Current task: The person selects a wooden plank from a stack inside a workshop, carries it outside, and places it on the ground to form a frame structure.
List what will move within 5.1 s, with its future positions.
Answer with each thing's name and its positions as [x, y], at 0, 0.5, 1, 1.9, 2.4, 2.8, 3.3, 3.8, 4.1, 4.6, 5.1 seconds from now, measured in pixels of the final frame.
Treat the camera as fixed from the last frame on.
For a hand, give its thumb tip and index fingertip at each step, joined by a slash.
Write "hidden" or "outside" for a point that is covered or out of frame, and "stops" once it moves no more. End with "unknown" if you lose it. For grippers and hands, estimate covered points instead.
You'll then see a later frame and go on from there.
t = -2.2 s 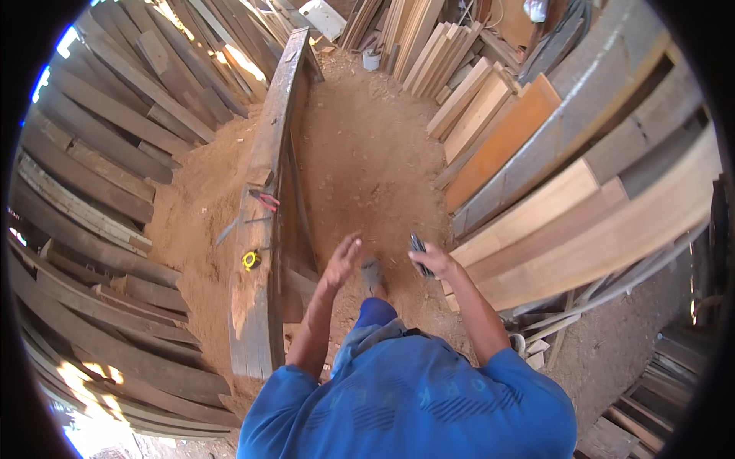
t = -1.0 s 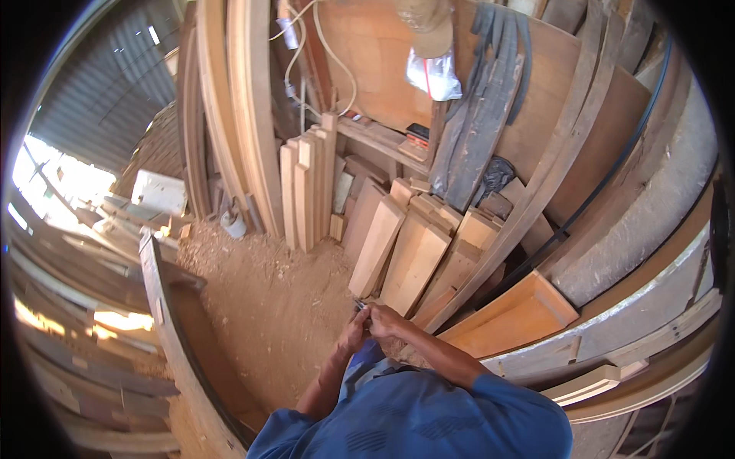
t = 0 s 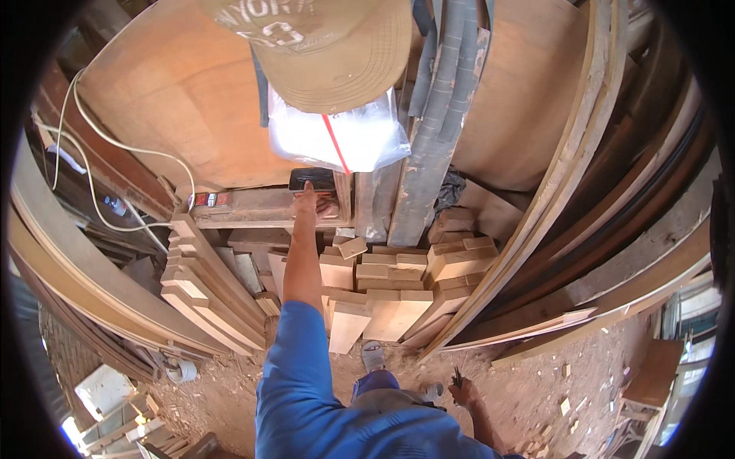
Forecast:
bunch of dark nails: [457, 379] [449, 366] hidden hidden hidden hidden hidden hidden hidden hidden hidden
small black box of nails: [312, 180] [287, 214] [411, 370] [508, 458] outside outside outside outside outside hidden hidden
left hand: [312, 181]/[321, 191] [278, 218]/[283, 216] [390, 355]/[393, 342] [499, 449]/[502, 445] outside/[513, 455] outside/[524, 455] [531, 423]/[527, 417] [518, 402]/[512, 404] [539, 381]/[533, 384] [548, 375]/[545, 378] [597, 331]/[587, 322]
right hand: [449, 388]/[453, 391] [444, 375]/[449, 375] [431, 379]/[440, 369] outside outside outside outside outside [538, 444]/[530, 445] [589, 380]/[582, 379] [579, 398]/[575, 399]

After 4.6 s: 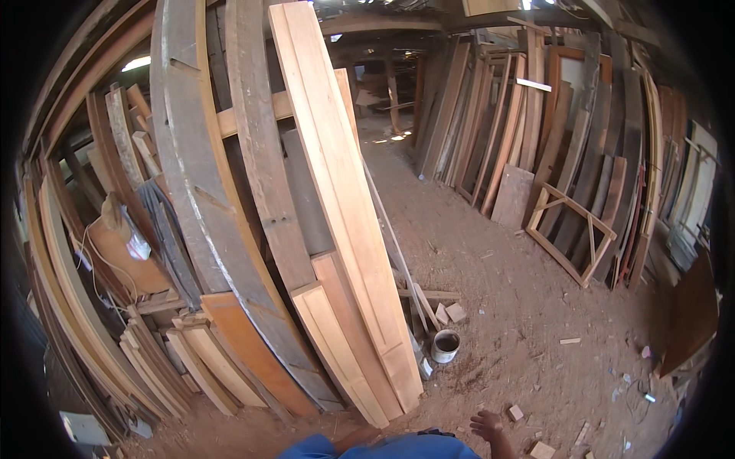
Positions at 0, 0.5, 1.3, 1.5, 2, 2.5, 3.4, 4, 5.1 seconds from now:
long pale grooved wooden plank: [345, 195] [345, 195] [393, 226] [451, 208] [507, 235] [538, 293] [581, 342] [573, 277] [512, 230]
long pale grooved wooden plank: [370, 271] [370, 271] [370, 271] [370, 271] [370, 271] [370, 271] [363, 212] [394, 221] [391, 216]
left hand: [391, 415]/[389, 420] [356, 337]/[343, 332] [401, 303]/[387, 294] [431, 327]/[412, 317] [437, 363]/[425, 337] [395, 320]/[384, 304] [375, 248]/[357, 242] [401, 284]/[393, 266] [399, 296]/[383, 281]
right hand: [485, 411]/[477, 413] [495, 438]/[492, 441] [497, 356]/[498, 352] [485, 295]/[482, 280] [493, 297]/[471, 279] [493, 306]/[476, 304] [521, 347]/[509, 341] [524, 326]/[509, 312] [482, 315]/[468, 301]

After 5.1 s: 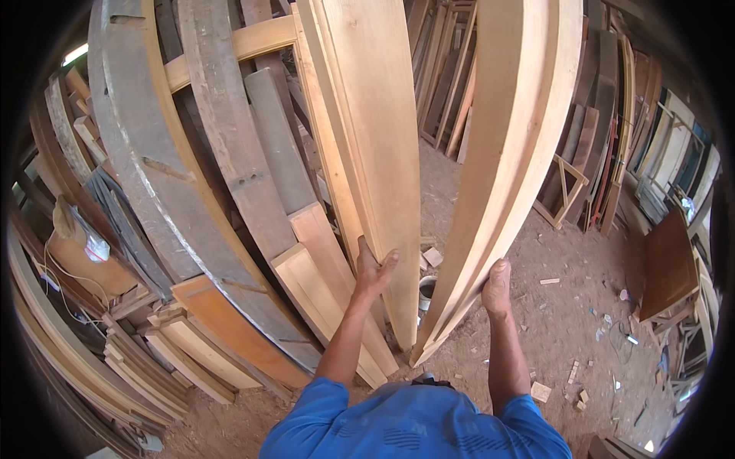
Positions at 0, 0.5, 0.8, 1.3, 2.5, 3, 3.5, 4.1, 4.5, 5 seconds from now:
long pale grooved wooden plank: [505, 172] [506, 165] [473, 173] [386, 181] [257, 209] [297, 185] [457, 131] [666, 204] [687, 200] [711, 235]
long pale grooved wooden plank: [377, 161] [372, 139] [405, 132] [535, 137] [265, 258] [382, 227] [620, 211] [689, 213] [680, 210] [697, 226]
left hand: [399, 250]/[376, 235] [391, 245]/[371, 227] [397, 261]/[364, 211] [397, 294]/[362, 235] [333, 353]/[321, 329] [348, 341]/[340, 315] [419, 328]/[420, 303] [588, 287]/[591, 272] [635, 288]/[639, 283] [669, 294]/[673, 298]
right hand: [502, 264]/[475, 249] [500, 260]/[474, 244] [478, 259]/[458, 242] [437, 280]/[425, 229] [377, 289]/[365, 281] [407, 328]/[390, 237] [510, 328]/[530, 221] [665, 283]/[683, 243] [684, 265]/[704, 242] [689, 276]/[705, 278]

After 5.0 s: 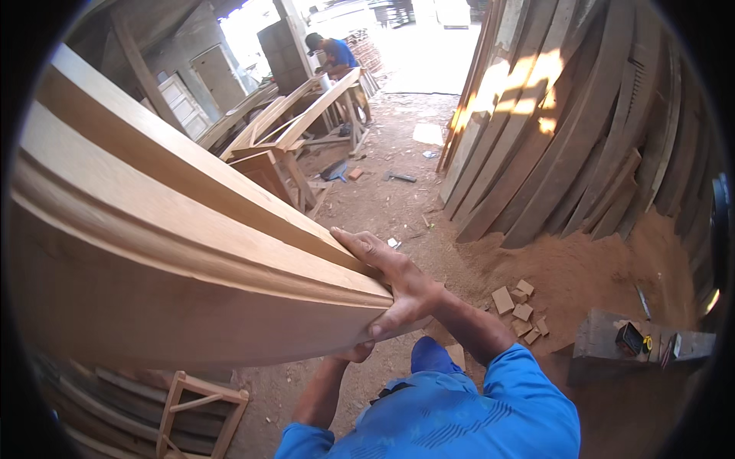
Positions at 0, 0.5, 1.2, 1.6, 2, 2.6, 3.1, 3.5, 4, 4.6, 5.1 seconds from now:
long pale grooved wooden plank: [212, 189] [317, 132] [364, 112] [363, 106] [362, 101] [377, 90] [390, 78] [396, 73] [401, 64] [403, 58] [405, 54]
long pale grooved wooden plank: [201, 281] [345, 109] [384, 89] [369, 95] [373, 96] [384, 87] [396, 75] [402, 69] [406, 60] [407, 55] [408, 51]
left hand: [372, 337]/[368, 307] [374, 212]/[362, 182] [363, 133]/[355, 119] [363, 122]/[356, 121] [373, 109]/[372, 116] [377, 91]/[384, 96] [393, 82]/[397, 89] [401, 75]/[404, 83] [404, 64]/[409, 71] [409, 58]/[411, 65] [409, 54]/[412, 59]
right hand: [368, 339]/[339, 228] [385, 140]/[369, 123] [401, 162]/[395, 177] [387, 153]/[384, 170] [390, 137]/[388, 154] [400, 115]/[396, 128] unknown

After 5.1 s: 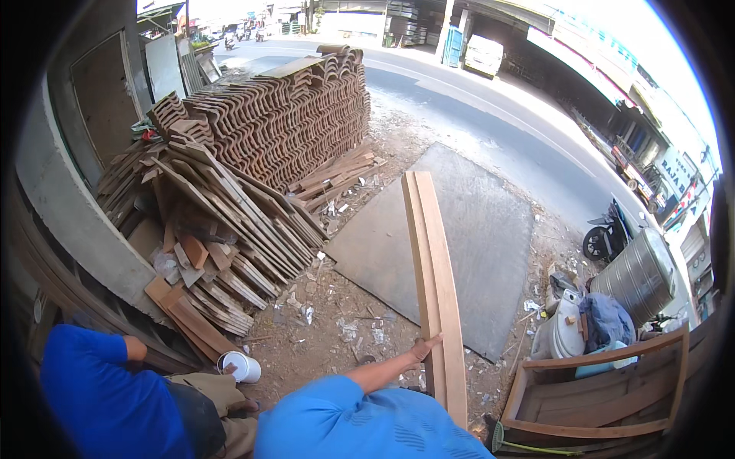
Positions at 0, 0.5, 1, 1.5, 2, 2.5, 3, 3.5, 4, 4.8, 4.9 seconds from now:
long pale grooved wooden plank: [425, 298] [425, 214] [414, 168] [414, 136] [421, 113] [415, 100] [413, 89] [402, 81] [381, 73] [345, 66] [338, 67]
long pale grooved wooden plank: [443, 293] [441, 209] [425, 164] [420, 134] [427, 112] [420, 98] [418, 87] [406, 79] [383, 71] [345, 64] [339, 65]
left hand: [441, 336]/[440, 336] [444, 243]/[439, 254] [434, 185]/[430, 196] [422, 139]/[424, 148] [431, 118]/[431, 126] [427, 104]/[426, 111] [423, 92]/[423, 98] [415, 84]/[414, 90] [391, 73]/[391, 79] [358, 67]/[357, 71] [351, 67]/[350, 71]

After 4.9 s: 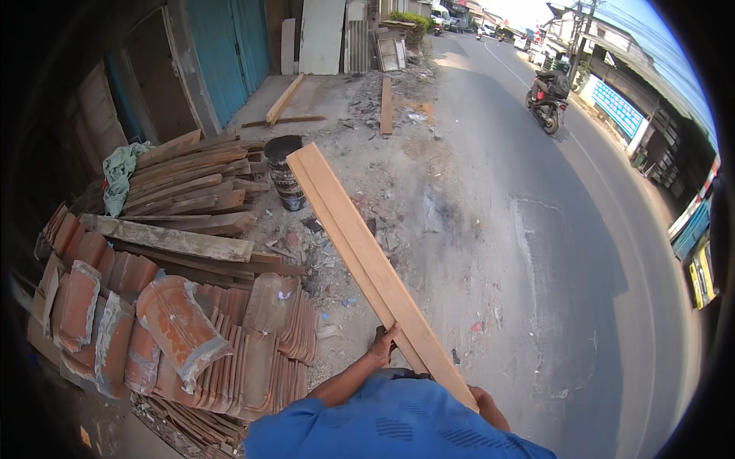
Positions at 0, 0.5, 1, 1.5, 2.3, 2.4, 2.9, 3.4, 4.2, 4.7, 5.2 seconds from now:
long pale grooved wooden plank: [370, 281] [347, 196] [329, 162] [299, 154] [255, 152] [251, 151] [264, 163] [275, 174] [264, 173] stops
long pale grooved wooden plank: [386, 272] [363, 211] [332, 185] [296, 185] [254, 187] [248, 187] [247, 199] [253, 213] stops
left hand: [399, 323]/[402, 320] [379, 232]/[384, 235] [352, 195]/[355, 202] [317, 187]/[317, 192] [264, 182]/[265, 187] [261, 182]/[261, 188] [263, 190]/[261, 197] [258, 206]/[260, 214] [258, 216]/[263, 226] [262, 214]/[266, 224] [266, 216]/[268, 226]

